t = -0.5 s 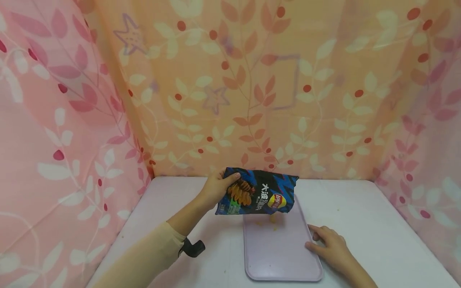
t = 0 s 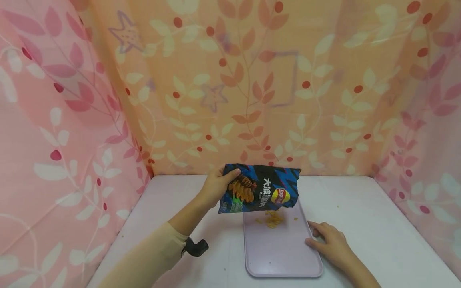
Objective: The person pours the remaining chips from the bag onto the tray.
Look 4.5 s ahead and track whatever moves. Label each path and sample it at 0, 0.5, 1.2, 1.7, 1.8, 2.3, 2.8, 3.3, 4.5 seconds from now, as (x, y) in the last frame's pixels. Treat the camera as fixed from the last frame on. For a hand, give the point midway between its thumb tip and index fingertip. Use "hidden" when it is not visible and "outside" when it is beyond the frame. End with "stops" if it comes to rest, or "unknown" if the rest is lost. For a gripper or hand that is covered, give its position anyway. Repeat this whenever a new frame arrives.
blue Lay's chip bag: (260, 188) (259, 188) (259, 194) (260, 193) (259, 187) (261, 192) (260, 191) (262, 185) (261, 177)
left hand: (241, 172) (242, 173) (244, 174) (244, 173) (244, 171) (248, 172) (247, 169) (246, 168) (243, 160)

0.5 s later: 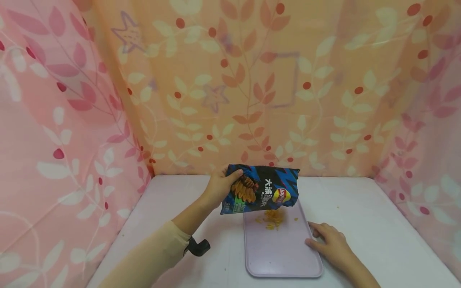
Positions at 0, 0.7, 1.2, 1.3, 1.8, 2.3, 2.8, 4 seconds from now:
blue Lay's chip bag: (261, 188) (260, 194) (262, 193) (260, 187) (262, 191) (261, 190) (263, 185) (263, 177)
left hand: (243, 173) (246, 173) (246, 173) (246, 171) (250, 172) (249, 169) (247, 168) (245, 160)

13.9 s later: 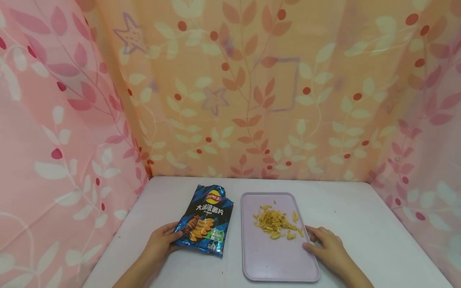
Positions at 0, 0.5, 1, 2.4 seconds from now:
left hand: (180, 231) (186, 236) (188, 236) (184, 239)
right hand: (303, 237) (303, 237) (304, 238) (309, 247)

